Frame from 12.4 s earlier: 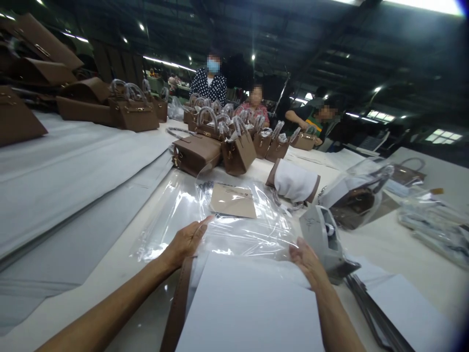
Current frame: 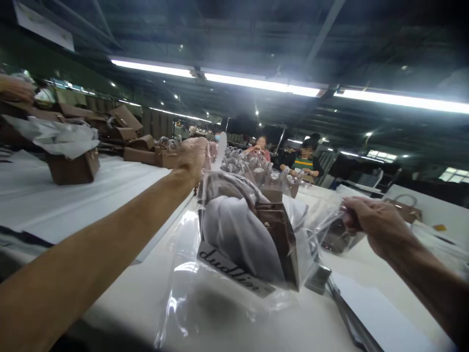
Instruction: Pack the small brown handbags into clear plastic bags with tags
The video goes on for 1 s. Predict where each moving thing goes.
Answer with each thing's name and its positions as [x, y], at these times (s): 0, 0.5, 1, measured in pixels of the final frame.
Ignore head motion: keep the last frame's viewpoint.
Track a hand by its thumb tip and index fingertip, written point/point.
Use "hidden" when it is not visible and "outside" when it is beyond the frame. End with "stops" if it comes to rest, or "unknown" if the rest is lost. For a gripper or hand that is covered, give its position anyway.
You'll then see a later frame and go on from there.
small brown handbag wrapped in white tissue: [249, 235] [253, 220] [256, 295]
clear plastic bag with black logo: [253, 230] [257, 211] [259, 279]
left hand: [211, 142]/[214, 142] [208, 128]/[206, 128] [233, 187]/[231, 196]
right hand: [337, 201]/[342, 214] [359, 182]/[376, 202] [336, 252]/[337, 258]

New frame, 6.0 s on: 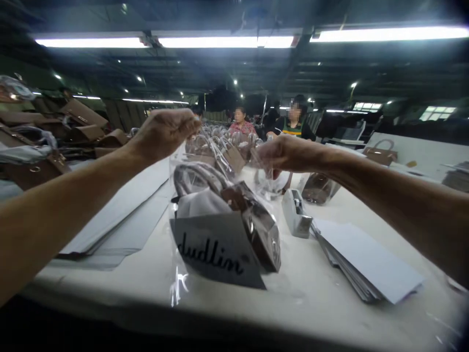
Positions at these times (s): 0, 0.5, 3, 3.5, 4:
small brown handbag wrapped in white tissue: [227, 223] [215, 224] [246, 241] [230, 242] [225, 237]
clear plastic bag with black logo: [224, 210] [219, 208] [253, 232] [236, 235] [232, 229]
white paper card: [216, 250] hidden [242, 261] [223, 263] [221, 252]
left hand: [207, 130]/[196, 141] [222, 138]/[220, 149] [240, 209]/[242, 204] [235, 216]/[238, 213] [224, 217]/[229, 214]
right hand: [262, 167]/[262, 173] [240, 218]/[260, 222] [247, 205]/[250, 201] unknown

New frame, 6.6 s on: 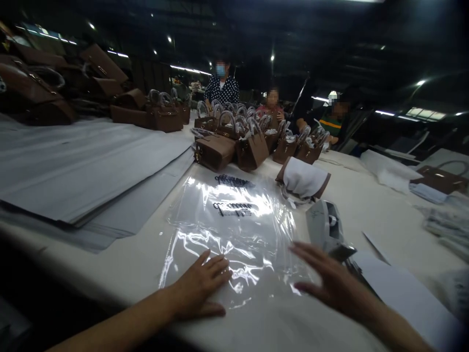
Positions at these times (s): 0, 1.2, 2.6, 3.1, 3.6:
clear plastic bag with black logo: [229, 244] [232, 233] [230, 216] [235, 224] [238, 215]
left hand: [224, 310]/[233, 275] [228, 265]/[222, 276] [234, 235]/[240, 235] [264, 290]/[272, 287] [236, 238]/[248, 236]
right hand: [295, 286]/[288, 252] [252, 272]/[259, 277] [233, 232]/[227, 228] [218, 217]/[232, 197] [314, 271]/[310, 269]

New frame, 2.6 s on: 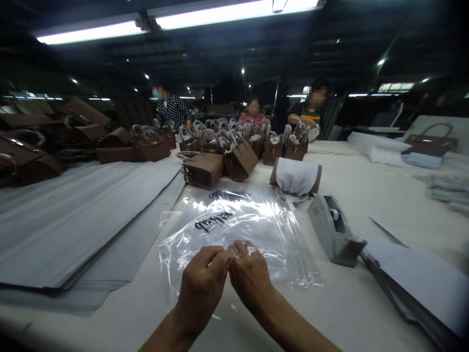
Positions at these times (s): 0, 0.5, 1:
clear plastic bag with black logo: [224, 240] [230, 248] [231, 237]
left hand: [229, 263]/[236, 260] [262, 333]/[272, 325] [233, 265]/[246, 258]
right hand: [232, 255]/[226, 251] [216, 240]/[227, 215] [324, 283]/[321, 279]

